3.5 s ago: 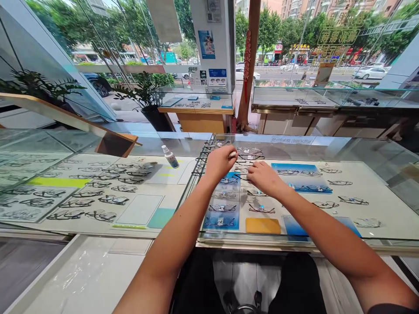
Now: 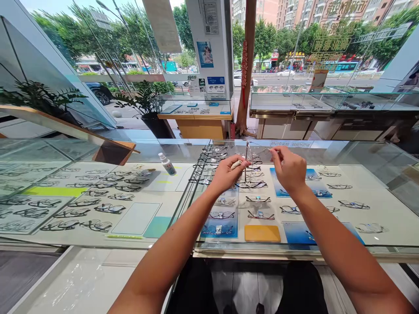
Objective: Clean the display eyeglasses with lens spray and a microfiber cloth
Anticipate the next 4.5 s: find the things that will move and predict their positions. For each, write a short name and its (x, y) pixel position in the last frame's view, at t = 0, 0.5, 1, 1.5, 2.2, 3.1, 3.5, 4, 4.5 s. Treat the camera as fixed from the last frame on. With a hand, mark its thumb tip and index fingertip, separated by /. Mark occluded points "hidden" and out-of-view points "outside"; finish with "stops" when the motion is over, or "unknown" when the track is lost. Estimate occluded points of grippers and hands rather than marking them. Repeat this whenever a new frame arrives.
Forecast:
thin metal-framed eyeglasses: (247, 161) (249, 161) (242, 154) (250, 157) (268, 154) (270, 153) (264, 158) (255, 166) (254, 167)
beige microfiber cloth: (235, 164) (237, 166) (226, 159) (236, 167) (265, 224) (256, 222) stops
small lens spray bottle: (168, 165) (168, 165) (168, 165) (168, 165) (168, 165) (175, 147) (232, 154) (239, 160) (235, 159)
left hand: (249, 162)/(247, 166) (251, 164)/(248, 169) (240, 155)/(240, 157) (252, 164)/(251, 167) (276, 234)/(272, 225) (188, 148)/(184, 151) (223, 138)/(237, 159) (243, 154)/(240, 165) (242, 153)/(238, 164)
right hand: (273, 151)/(272, 152) (260, 161)/(270, 143) (267, 169)/(259, 152) (245, 175)/(244, 166) (264, 156)/(260, 154) (268, 152)/(262, 153) (263, 155)/(257, 159) (251, 168)/(244, 175) (250, 170)/(243, 178)

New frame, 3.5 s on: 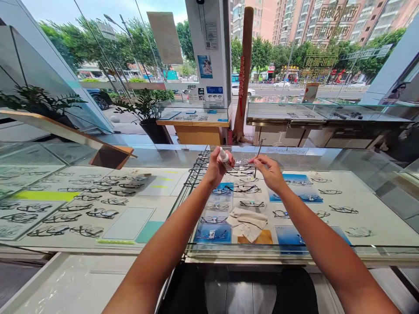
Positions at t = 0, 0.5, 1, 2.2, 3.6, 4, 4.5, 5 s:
thin metal-framed eyeglasses: (255, 163) (246, 170) (245, 171) (259, 161) (272, 149) (269, 149) (268, 148) (256, 157)
beige microfiber cloth: (247, 223) (247, 223) (247, 223) (247, 223) (247, 223) (255, 228) (246, 200) (236, 169)
small lens spray bottle: (225, 159) (232, 164) (229, 163) (221, 158) (165, 165) stops
left hand: (217, 144)/(230, 163) (236, 158)/(233, 169) (235, 158)/(232, 168) (228, 153)/(224, 160) (198, 148)/(190, 139) (256, 228)/(255, 223) (247, 181)/(244, 184) (231, 150)/(228, 155)
right hand: (254, 160)/(249, 164) (242, 171)/(236, 179) (242, 173)/(235, 181) (257, 159)/(250, 163) (263, 152)/(258, 157) (263, 151)/(257, 157) (263, 152)/(257, 157) (254, 162)/(249, 167)

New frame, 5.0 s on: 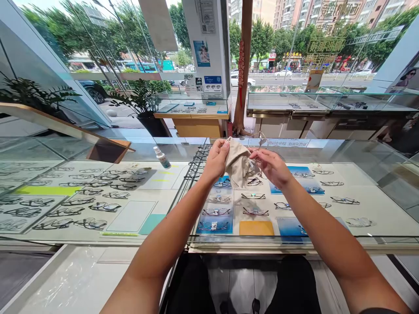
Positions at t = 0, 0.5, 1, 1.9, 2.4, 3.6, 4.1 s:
beige microfiber cloth: (237, 161) (241, 162) (245, 162) (250, 170) (245, 160) (248, 169) (247, 173)
left hand: (231, 141)/(228, 146) (238, 146)/(231, 146) (241, 154)/(235, 152) (248, 170)/(242, 172) (237, 146)/(229, 152) (242, 150)/(237, 151) (252, 159)/(251, 165)

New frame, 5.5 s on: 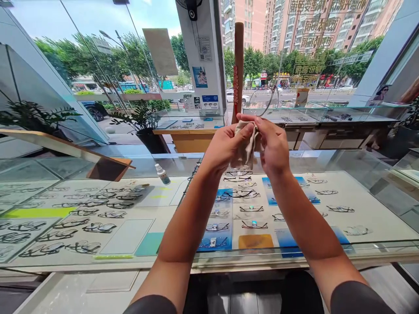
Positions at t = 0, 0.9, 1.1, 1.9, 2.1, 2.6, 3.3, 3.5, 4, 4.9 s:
thin metal-framed eyeglasses: (261, 112) (263, 117) (259, 115) (260, 113) (256, 114) (251, 121) (251, 137) (252, 141) (253, 142) (251, 135)
beige microfiber cloth: (245, 144) (254, 144) (251, 145) (254, 143) (251, 147) (232, 137) (232, 139) (234, 137) (235, 141) (233, 137)
left hand: (257, 122)/(253, 136) (269, 138)/(263, 136) (256, 126)/(254, 140) (268, 135)/(262, 136) (258, 128)/(257, 139) (227, 113)/(231, 135) (239, 123)/(237, 131) (249, 135)/(243, 131) (243, 126)/(241, 134) (247, 132)/(243, 134)
right hand: (256, 117)/(243, 117) (264, 120)/(251, 121) (257, 123)/(242, 123) (262, 121)/(250, 122) (258, 123)/(242, 127) (257, 123)/(250, 133) (245, 136)/(242, 147) (246, 138)/(244, 150) (248, 136)/(249, 149) (244, 139)/(247, 153)

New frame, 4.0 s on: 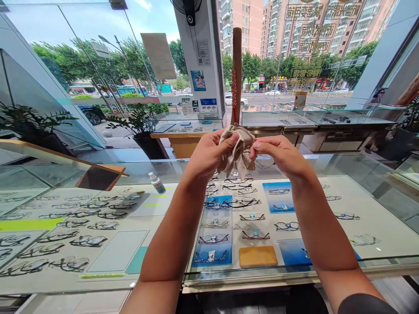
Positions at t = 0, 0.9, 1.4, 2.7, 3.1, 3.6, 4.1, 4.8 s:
thin metal-framed eyeglasses: (257, 152) (255, 144) (254, 148) (254, 141) (257, 142) (255, 125) (244, 114) (237, 118)
beige microfiber cloth: (237, 150) (234, 147) (237, 143) (221, 146) (224, 146) (205, 138) (194, 136) (191, 135)
left hand: (246, 135)/(243, 143) (250, 142)/(245, 143) (250, 133)/(243, 144) (252, 160)/(242, 117) (251, 156)/(246, 124) (242, 138)/(220, 107) (233, 132)/(210, 104) (225, 130)/(205, 109)
right hand: (251, 145)/(252, 159) (247, 149)/(250, 164) (247, 156)/(250, 169) (260, 143)/(262, 161) (259, 145)/(260, 164) (331, 107)/(308, 130) (272, 133)/(283, 102) (258, 132)/(268, 111)

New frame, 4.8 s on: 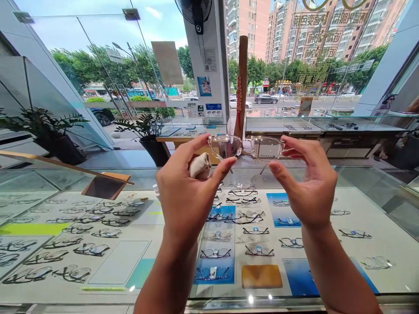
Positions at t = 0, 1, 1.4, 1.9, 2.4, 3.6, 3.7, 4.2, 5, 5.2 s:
thin metal-framed eyeglasses: (247, 147) (255, 145) (253, 145) (251, 145) (254, 144) (255, 142) (255, 143) (261, 147) stops
beige microfiber cloth: (200, 166) (213, 164) (214, 164) (214, 166) (218, 165) (216, 165) (217, 165) stops
left hand: (234, 159)/(214, 136) (242, 160)/(228, 140) (242, 160)/(225, 141) (244, 159)/(221, 140) (243, 159)/(226, 139) (249, 158)/(217, 129) (250, 158)/(218, 130) (252, 159)/(225, 132) (254, 158)/(228, 139) (251, 156)/(226, 136)
right hand: (270, 163)/(281, 140) (275, 158)/(288, 133) (273, 160)/(283, 135) (275, 160)/(280, 135) (277, 158)/(286, 132) (293, 147)/(288, 135) (295, 147)/(289, 136) (301, 144)/(294, 142) (298, 143)/(294, 146) (294, 142)/(289, 146)

